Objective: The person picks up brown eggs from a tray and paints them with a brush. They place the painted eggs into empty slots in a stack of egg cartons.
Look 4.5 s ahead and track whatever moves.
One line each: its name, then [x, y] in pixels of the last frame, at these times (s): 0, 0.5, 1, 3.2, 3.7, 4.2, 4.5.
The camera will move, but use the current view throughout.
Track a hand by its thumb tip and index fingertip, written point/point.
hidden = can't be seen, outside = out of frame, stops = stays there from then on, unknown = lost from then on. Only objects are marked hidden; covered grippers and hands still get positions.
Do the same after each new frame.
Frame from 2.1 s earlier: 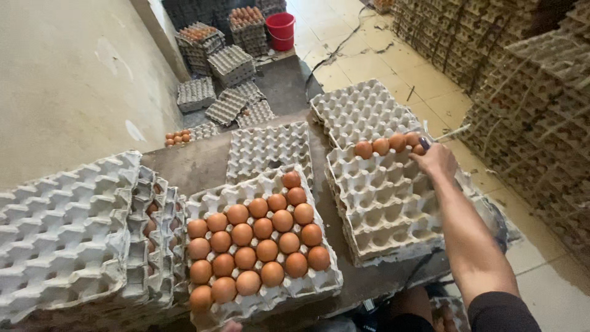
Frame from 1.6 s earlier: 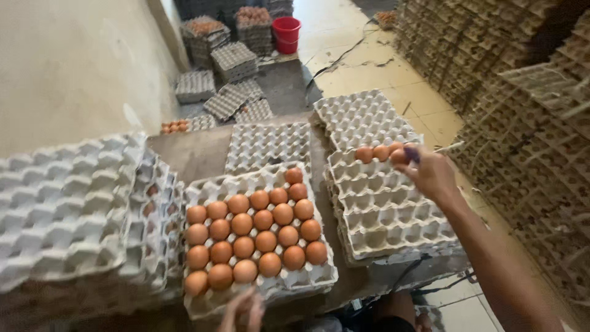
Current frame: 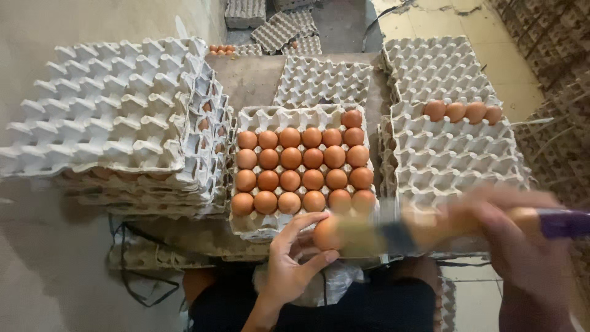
paintbrush with purple-tipped handle: [452, 228] [489, 171] [478, 179] [528, 103] [433, 209] [381, 256] [446, 203]
brown egg: [329, 233] [308, 164] [332, 116] stops
brown egg: [492, 114] [492, 114] [492, 114] [510, 106] [390, 195] [331, 267] [320, 247]
left hand: [336, 258]/[325, 223] [309, 178]/[302, 155] [338, 127]/[330, 115] unknown
right hand: [480, 208]/[456, 218] [436, 155]/[434, 145] [439, 176]/[436, 157] [511, 111]/[519, 107] [413, 217]/[406, 184] [367, 261]/[345, 237] [455, 189]/[427, 183]

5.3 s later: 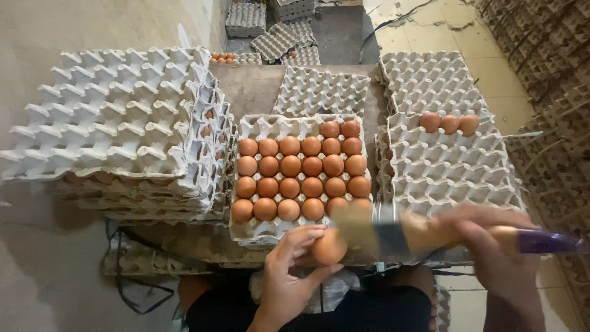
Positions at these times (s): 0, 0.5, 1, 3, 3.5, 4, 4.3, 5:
paintbrush with purple-tipped handle: [447, 233] [499, 190] [481, 197] [519, 112] [425, 212] [391, 241] [446, 240] [444, 260]
brown egg: [329, 246] [294, 176] [311, 120] [311, 130] stops
brown egg: [468, 124] [468, 124] [468, 124] [498, 117] [364, 197] [326, 229] [322, 235] [332, 251]
left hand: [338, 272]/[321, 240] [302, 193]/[286, 167] [323, 132]/[306, 125] unknown
right hand: [461, 230]/[441, 230] [460, 179]/[451, 164] [429, 192]/[432, 180] [484, 122]/[495, 113] [381, 222]/[367, 186] [347, 244]/[319, 232] [430, 236]/[399, 202] [467, 250]/[438, 237]

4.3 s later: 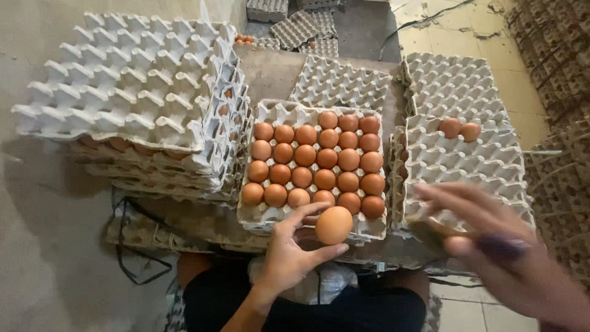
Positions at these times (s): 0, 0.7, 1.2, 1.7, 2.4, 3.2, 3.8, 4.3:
paintbrush with purple-tipped handle: [466, 242] [462, 262] [461, 273] [497, 192] [483, 200] [484, 128] [517, 180] [424, 224]
brown egg: [334, 225] [344, 241] [348, 246] [310, 139] [310, 115] stops
brown egg: [470, 131] [470, 131] [470, 131] [470, 131] [470, 131] [472, 131] [476, 145] [396, 214]
left hand: [347, 253]/[329, 210] [361, 264]/[346, 226] [362, 271]/[351, 231] [324, 150]/[301, 133] [318, 128]/[304, 114] [219, 273]/[209, 267] [298, 242]/[292, 227] [399, 239]/[386, 198]
right hand: [449, 236]/[419, 199] [490, 254]/[458, 238] [491, 252]/[462, 242] [445, 191]/[442, 173] [449, 205]/[442, 187] [462, 139]/[474, 138] [485, 160]/[481, 151] [408, 237]/[393, 193]

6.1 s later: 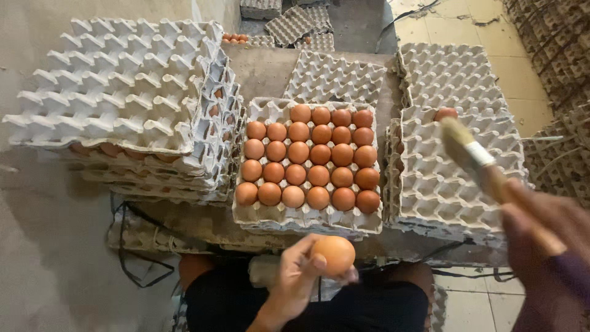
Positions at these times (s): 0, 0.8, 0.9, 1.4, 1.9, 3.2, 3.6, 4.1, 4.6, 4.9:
paintbrush with purple-tipped handle: [502, 189] [496, 195] [496, 194] [499, 187] [450, 105] [487, 255] [480, 262] [461, 238] [447, 259] [482, 194]
brown egg: [332, 255] [281, 107] [280, 111] [283, 113] [279, 110] stops
brown egg: [445, 114] [445, 114] [445, 114] [445, 114] [442, 111] [338, 231] [341, 244] [337, 250] [341, 258] [317, 230]
left hand: [322, 261]/[339, 249] [299, 119]/[277, 112] [299, 121]/[281, 108] [288, 116]/[272, 100] [149, 224]/[158, 240] [345, 257]/[335, 221] [352, 274]/[336, 226] [353, 267]/[337, 236] [359, 271]/[343, 238] [335, 244]/[316, 216]
right hand: [510, 226]/[496, 205] [458, 190]/[456, 174] [460, 192]/[456, 175] [463, 177]/[465, 169] [430, 118]/[436, 118] [458, 256]/[445, 218] [521, 272]/[490, 249] [478, 234]/[462, 239] [480, 243]/[459, 254] [468, 185]/[468, 186]

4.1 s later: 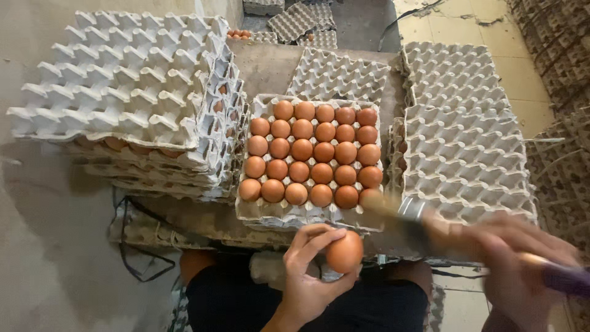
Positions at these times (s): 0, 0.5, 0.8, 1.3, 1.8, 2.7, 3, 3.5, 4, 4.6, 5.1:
paintbrush with purple-tipped handle: [470, 242] [454, 262] [490, 197] [484, 180] [483, 179] [475, 157] [369, 139] [328, 147] [321, 125] [524, 162] [531, 208]
brown egg: [344, 252] [348, 260] [323, 230] [262, 103] [262, 106] [265, 109] [265, 109] hidden hidden hidden hidden
gray cardboard egg tray: [466, 164] [466, 164] [466, 164] [466, 164] [466, 164] [465, 136] [339, 136] [302, 150] [305, 151] [312, 150] [312, 150]
left hand: [360, 269]/[344, 237] [365, 273]/[351, 240] [342, 245]/[323, 217] [277, 112]/[260, 96] [275, 118]/[263, 101] [235, 264]/[215, 258] [245, 273]/[224, 262] [245, 276]/[224, 264] [245, 278]/[227, 266] unknown
right hand: [488, 238]/[471, 242] [488, 246]/[466, 256] [475, 187]/[475, 188] [457, 184]/[456, 178] [453, 194]/[454, 178] [469, 161]/[456, 150] [331, 157]/[333, 159] [293, 165]/[316, 170] [308, 131]/[300, 130] [508, 170]/[508, 165] [507, 215]/[513, 226]

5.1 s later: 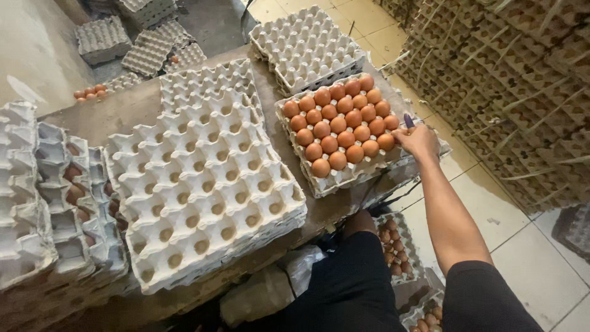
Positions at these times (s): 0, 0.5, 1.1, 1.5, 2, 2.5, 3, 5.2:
paintbrush with purple-tipped handle: [409, 123] [418, 177] [312, 244] [305, 196] [318, 211] [324, 250] [426, 150] [377, 205]
brown egg: [401, 135] [380, 151] [229, 276] [220, 267] [221, 275] [243, 278] [268, 215] [245, 228]
brown egg: [386, 141] [386, 141] [386, 141] [386, 141] [386, 141] [386, 141] [386, 141] [291, 248]
right hand: [397, 138]/[406, 143] [392, 156]/[388, 158] [301, 232]/[280, 219] [304, 172]/[296, 168] [313, 203]/[309, 204] [333, 252]/[311, 240] [406, 139]/[399, 144] [391, 189]/[399, 187]

